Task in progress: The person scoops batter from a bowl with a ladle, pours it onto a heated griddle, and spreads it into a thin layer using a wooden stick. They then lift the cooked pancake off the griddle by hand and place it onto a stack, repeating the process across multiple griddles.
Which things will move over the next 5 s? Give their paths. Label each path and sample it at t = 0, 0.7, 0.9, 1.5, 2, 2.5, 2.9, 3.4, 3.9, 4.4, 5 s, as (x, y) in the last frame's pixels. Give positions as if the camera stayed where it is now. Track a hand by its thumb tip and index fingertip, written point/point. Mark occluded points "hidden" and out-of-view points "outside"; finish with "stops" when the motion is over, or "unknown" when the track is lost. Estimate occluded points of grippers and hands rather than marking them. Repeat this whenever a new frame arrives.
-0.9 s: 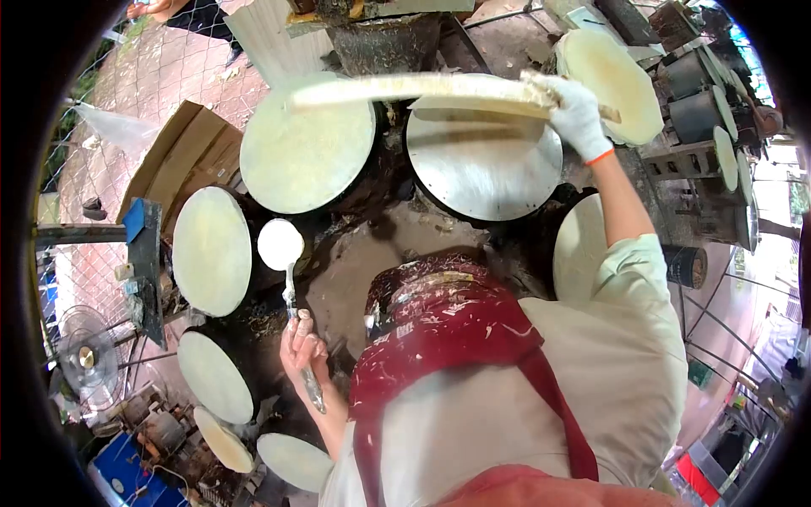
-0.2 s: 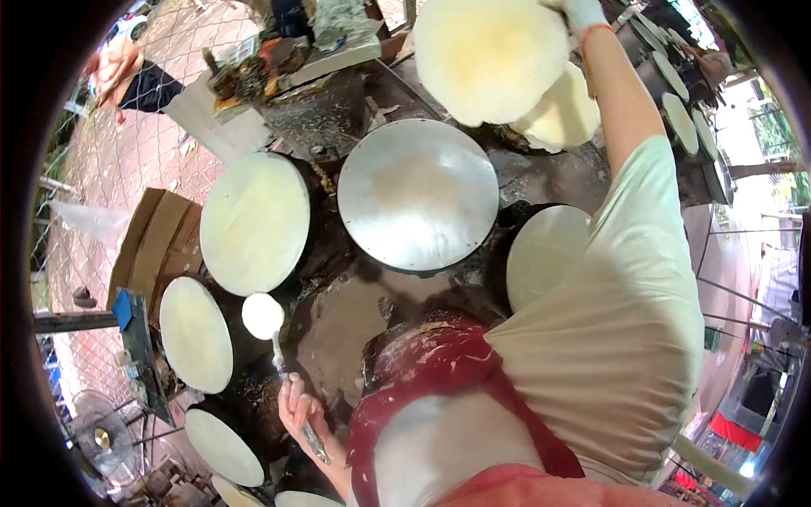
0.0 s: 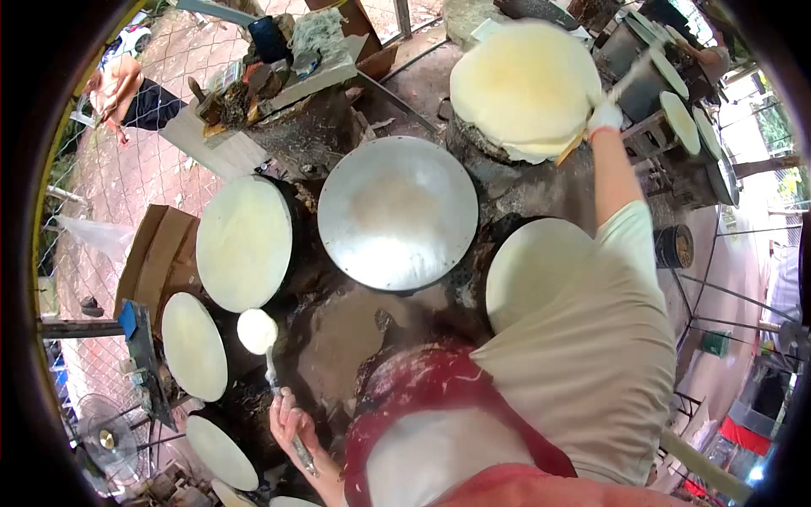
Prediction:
metal ladle: (271, 374) (297, 439) (310, 477) outside outside outside outside outside (380, 467) (435, 216) (295, 173)
long wooden spreading stick: (618, 89) (596, 98) (535, 135) (359, 490) (381, 494) (420, 502) outside (348, 468) (468, 353) (489, 215) (449, 204)
large thin cooked pancake: (525, 82) (497, 109) stops
left hand: (271, 401)/(279, 397) (307, 459)/(313, 467) (322, 487)/(324, 484) outside outside outside outside outside (375, 475)/(392, 479) (438, 219)/(445, 231) (311, 206)/(313, 209)
right hand: (591, 91)/(592, 98) (575, 124)/(569, 130) (520, 159)/(534, 152) (388, 488)/(374, 480) (398, 491)/(389, 483) (439, 490)/(436, 483) outside (400, 467)/(388, 455) (499, 394)/(498, 376) (502, 288)/(508, 272) (453, 263)/(462, 255)

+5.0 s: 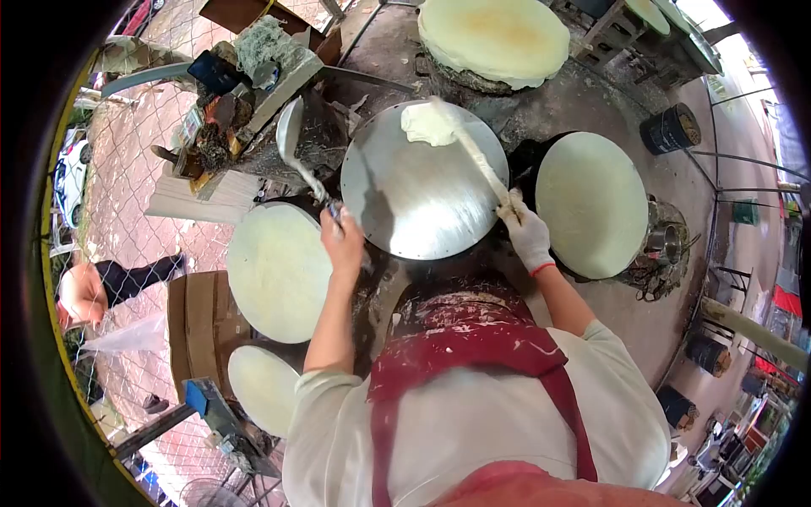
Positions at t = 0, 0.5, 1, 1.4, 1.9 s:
metal ladle: (313, 184) (319, 265) (337, 286) (342, 295) (345, 302)
long wooden spreading stick: (475, 155) (448, 151) (421, 163) (415, 174) (439, 160)
left hand: (344, 209)/(347, 210) (340, 280)/(345, 288) (359, 294)/(364, 298) (365, 301)/(369, 309) (365, 308)/(370, 317)
right hand: (502, 210)/(506, 198) (487, 204)/(482, 200) (478, 195)/(471, 188) (481, 189)/(473, 186) (488, 161)/(477, 155)

